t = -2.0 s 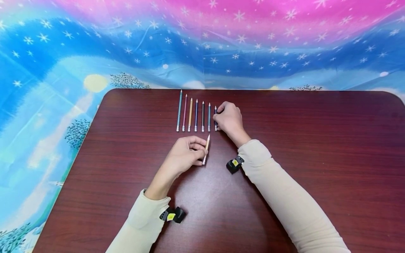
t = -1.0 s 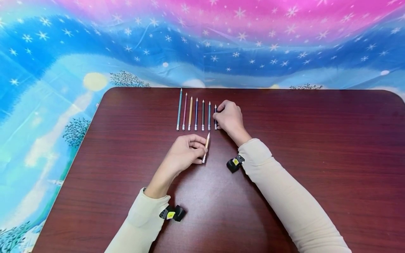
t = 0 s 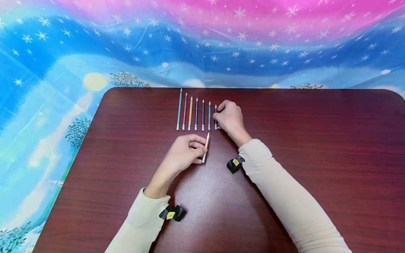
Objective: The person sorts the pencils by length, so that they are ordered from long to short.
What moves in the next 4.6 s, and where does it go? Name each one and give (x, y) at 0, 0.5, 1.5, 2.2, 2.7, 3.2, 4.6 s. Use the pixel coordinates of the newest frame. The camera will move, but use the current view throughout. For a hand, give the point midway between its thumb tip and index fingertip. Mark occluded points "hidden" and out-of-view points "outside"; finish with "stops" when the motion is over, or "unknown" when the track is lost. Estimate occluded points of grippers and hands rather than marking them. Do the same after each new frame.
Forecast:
short pale yellow pencil: (206, 148) (206, 148) (217, 127) (225, 117) (228, 118) (227, 119) (223, 118)
left hand: (208, 148) (208, 148) (219, 126) (228, 117) (231, 116) (229, 115) (225, 118)
right hand: (219, 113) (219, 113) (231, 115) (252, 124) (257, 126) (258, 127) (260, 128)

